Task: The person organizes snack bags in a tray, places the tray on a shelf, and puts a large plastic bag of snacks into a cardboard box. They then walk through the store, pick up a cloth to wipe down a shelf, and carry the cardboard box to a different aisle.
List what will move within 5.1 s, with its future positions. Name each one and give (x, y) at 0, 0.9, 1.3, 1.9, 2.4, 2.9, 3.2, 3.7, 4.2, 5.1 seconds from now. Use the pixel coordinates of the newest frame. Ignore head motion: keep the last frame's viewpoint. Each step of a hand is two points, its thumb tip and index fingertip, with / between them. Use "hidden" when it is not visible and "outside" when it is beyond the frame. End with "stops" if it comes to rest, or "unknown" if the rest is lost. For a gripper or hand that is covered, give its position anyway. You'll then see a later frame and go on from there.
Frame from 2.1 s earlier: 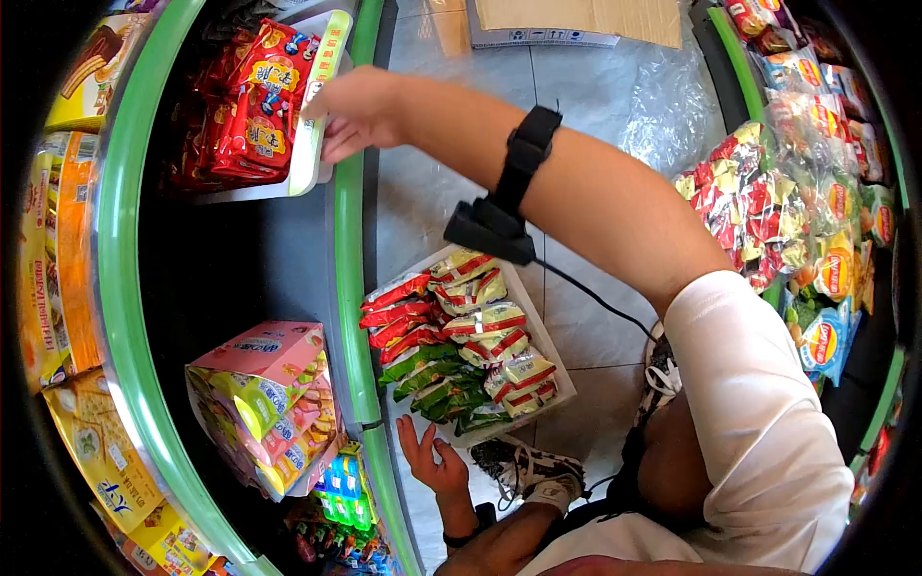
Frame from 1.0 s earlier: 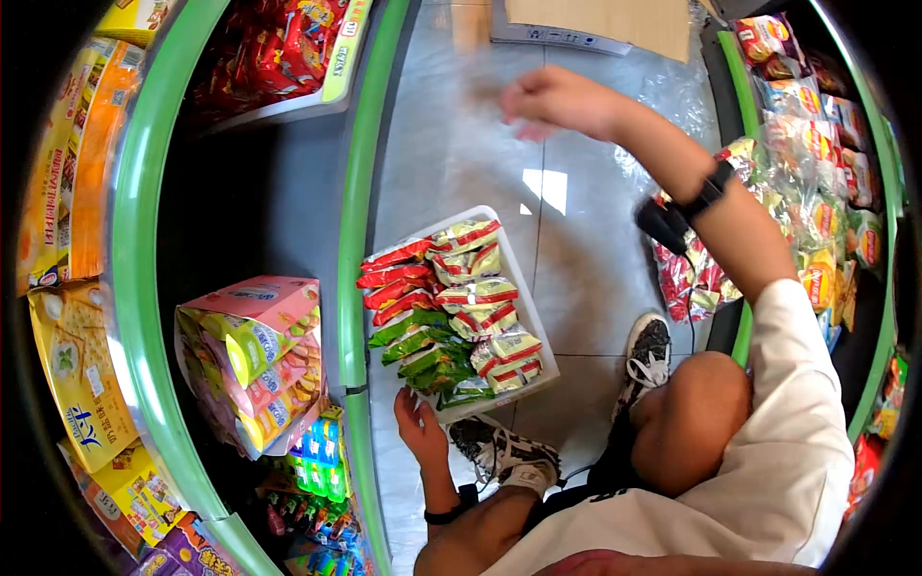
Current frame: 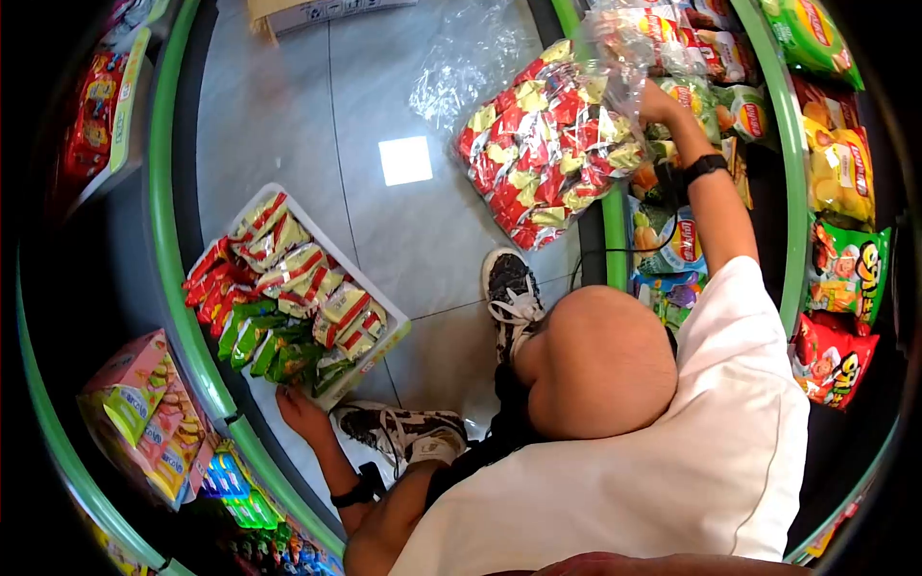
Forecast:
white tray of green, red and cream snack bags: (294, 300) (283, 265) stops
cream and red Haodian snack bag: hidden hidden hidden (302, 234) (260, 230) (275, 238) (264, 241) (270, 237) stops
cream and red Haodian snack bag: hidden hidden hidden (235, 223) (232, 190) (239, 181) (231, 187) stops
left hand: (289, 385)/(284, 379) (272, 358)/(271, 349) (275, 356)/(273, 349) (263, 372)/(258, 366) (291, 263)/(283, 239) (291, 277)/(287, 251) (281, 258)/(267, 246) (288, 246)/(269, 234) (329, 294)/(317, 280) (377, 329)/(374, 318)
right hand: (617, 105)/(610, 80) (587, 101)/(569, 69) (662, 70)/(666, 45) (245, 201)/(232, 174) (235, 216)/(226, 190) (211, 191)/(213, 171) (221, 198)/(210, 176) (214, 194)/(196, 164) (643, 62)/(642, 61) (610, 188)/(581, 164)

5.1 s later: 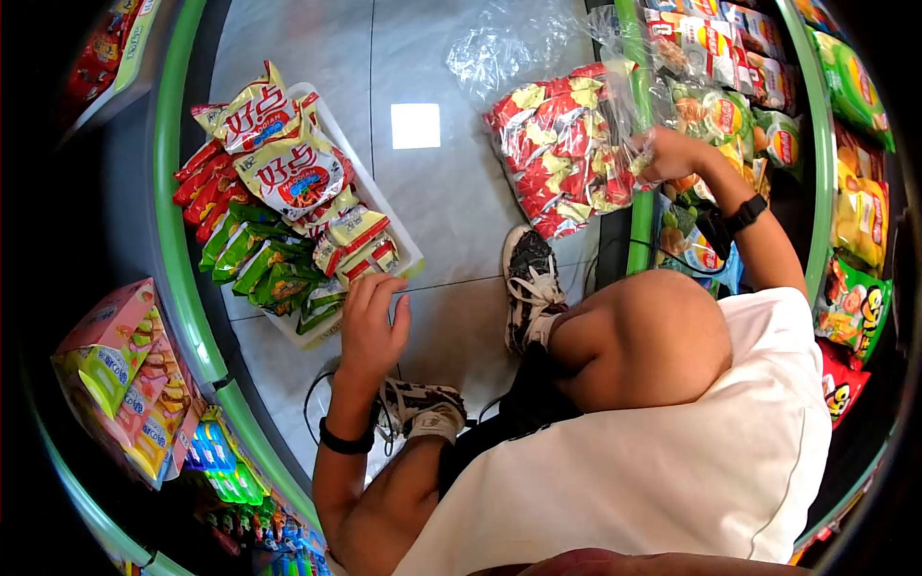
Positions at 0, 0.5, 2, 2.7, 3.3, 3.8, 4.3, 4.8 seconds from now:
large clear bag of red and cream snacks: (562, 148) (562, 148) (560, 148) (541, 132) stops
pair of cream and red snack bags: hidden hidden (645, 104) (439, 326) (353, 255) (314, 239) (319, 233) (323, 231)
left hand: (402, 296)/(400, 282) (408, 301)/(406, 289) (400, 307)/(399, 300) (403, 323)/(357, 275) (290, 259)/(284, 231) (344, 269)/(289, 254) (341, 269)/(283, 254) (344, 264)/(280, 250)
right hand: (652, 184)/(625, 155) (670, 173)/(649, 151) (651, 72)/(653, 70) (417, 316)/(409, 311) (320, 235)/(315, 229) (318, 259)/(277, 216) (344, 268)/(301, 181) (361, 250)/(324, 150)

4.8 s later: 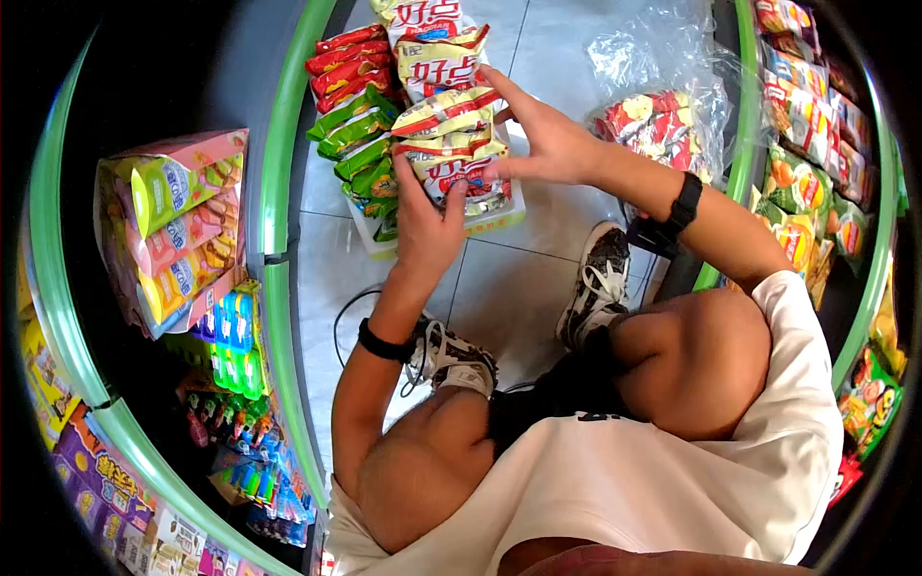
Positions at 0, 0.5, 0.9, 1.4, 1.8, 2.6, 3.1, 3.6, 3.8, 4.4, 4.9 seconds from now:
white tray of green, red and cream snack bags: (415, 132) (415, 132) (415, 132) (412, 129) (412, 130) (445, 97) (314, 53) (254, 39) (252, 47) (250, 46) (244, 58)
pair of cream and red snack bags: (452, 144) (448, 157) (455, 149) outside stops
left hand: (464, 180)/(405, 144) (473, 196)/(407, 155) (467, 189)/(408, 145) (377, 232)/(356, 202) (390, 236)/(374, 198) (466, 275)/(415, 213) (404, 217)/(323, 169) (322, 135)/(258, 110) (293, 125)/(227, 110) (261, 115)/(225, 111) (234, 205)/(223, 194)
right hand: (494, 168)/(489, 70) (497, 192)/(501, 113) (506, 171)/(509, 90) (514, 200)/(499, 168) (499, 187)/(488, 171) (610, 155)/(586, 139) (522, 9)/(496, 10) outside outside outside/(312, 4) outside/(309, 4)

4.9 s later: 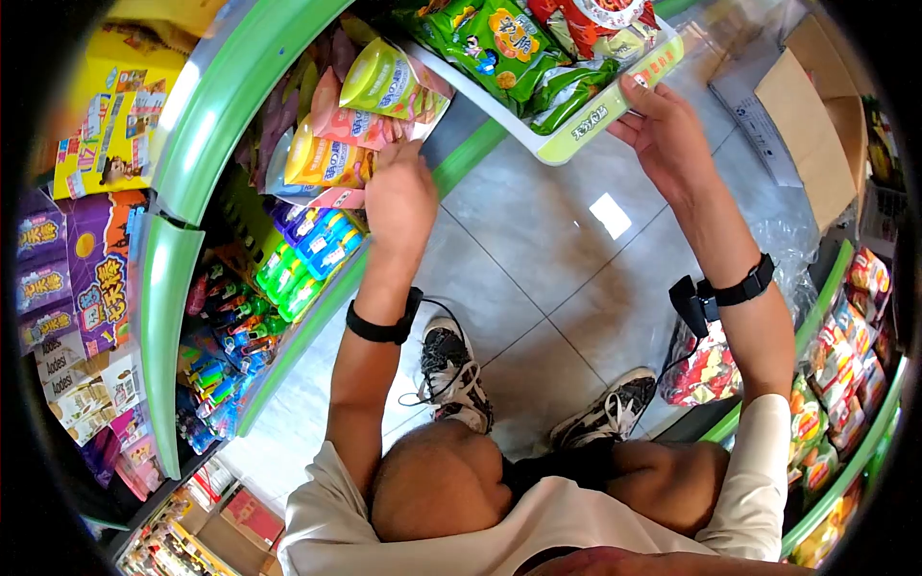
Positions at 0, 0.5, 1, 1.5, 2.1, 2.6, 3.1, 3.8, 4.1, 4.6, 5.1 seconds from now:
white tray of green, red and cream snack bags: (536, 60) (517, 55) (494, 5) (513, 5) (527, 13) stops
pink display box of pastel snack pouches: (357, 122) (354, 134) (358, 128) (354, 127) (369, 141) stops
left hand: (420, 156)/(416, 138) (411, 180)/(418, 168) (418, 183)/(424, 165) (446, 198)/(430, 167) (506, 239)/(507, 234) (323, 304)/(312, 251) unknown
right hand: (627, 76)/(613, 73) (608, 67)/(594, 68) (548, 30)/(543, 30) (568, 52)/(567, 66) (745, 291)/(740, 279) unknown

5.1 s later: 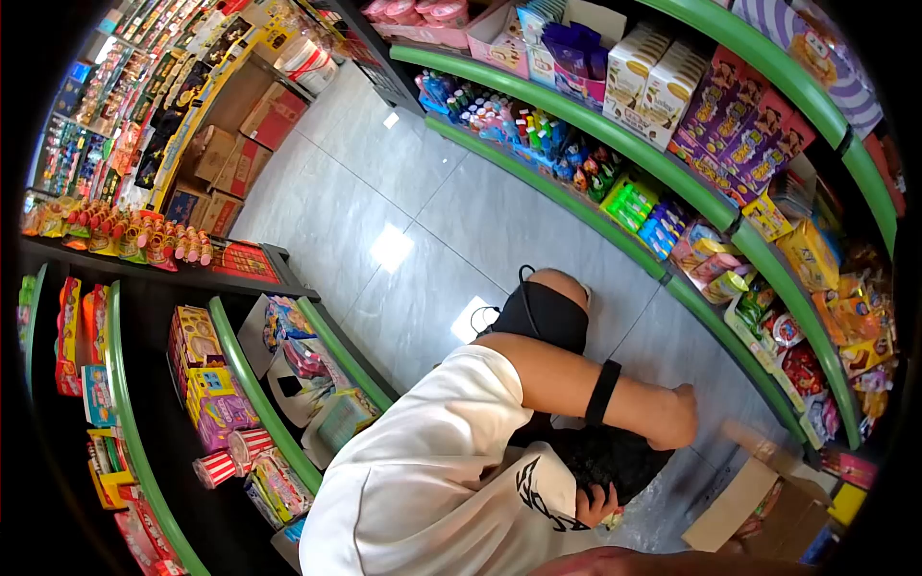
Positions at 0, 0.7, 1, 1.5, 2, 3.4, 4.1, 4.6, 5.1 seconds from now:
large clear bag of red and cream snacks: (614, 518) (614, 518) (614, 518) (614, 518) (614, 518) (650, 544) (764, 557) (761, 511) (761, 511)
left hand: (657, 435)/(667, 428) (660, 434)/(669, 430) (673, 439)/(689, 428) (668, 444)/(689, 432) (675, 447)/(696, 432) (694, 556)/(701, 553) (750, 504)/(747, 495) (776, 427)/(773, 420) (734, 498)/(734, 491)
right hand: (571, 489)/(577, 486) (572, 496)/(575, 488) (582, 493)/(588, 486) (581, 495)/(589, 487) (635, 512)/(643, 506) outside unknown

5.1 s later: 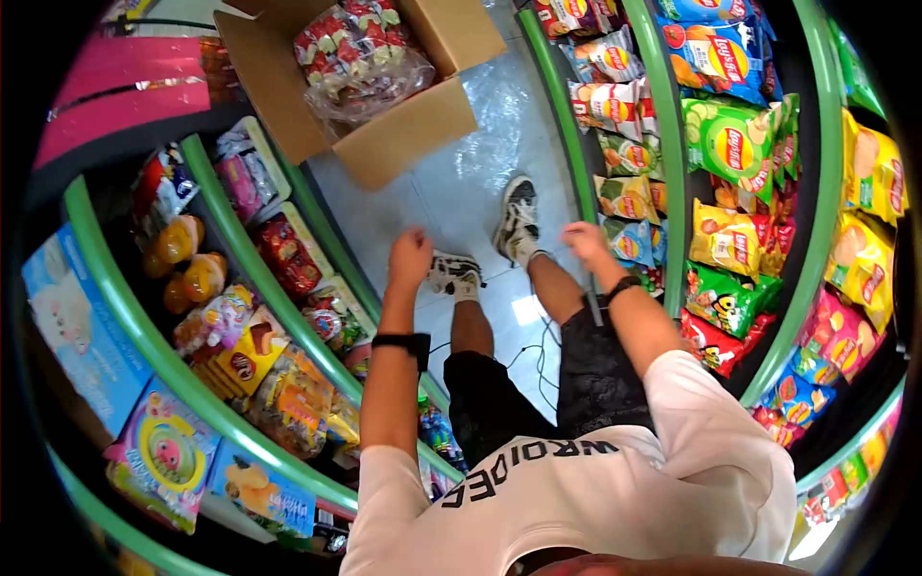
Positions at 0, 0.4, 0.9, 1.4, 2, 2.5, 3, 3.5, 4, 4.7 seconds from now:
empty clear plastic bag: (500, 115) (500, 115) (500, 115) outside (505, 133) outside outside hidden outside outside
open cardboard box: (360, 75) (369, 50) (338, 80) (338, 65) (343, 57) (347, 66) (355, 63) (341, 71) (341, 71) hidden
left hand: (427, 236)/(420, 227) (428, 98)/(419, 81) (363, 159)/(357, 148) (369, 143)/(366, 124) (378, 144)/(374, 125) (384, 154)/(381, 137) (399, 156)/(398, 154) outside outside outside
right hand: (562, 234)/(564, 229) (565, 182)/(564, 182) (512, 89)/(502, 65) outside (526, 142)/(511, 119) (475, 18)/(462, 8) (630, 77)/(606, 34) unknown

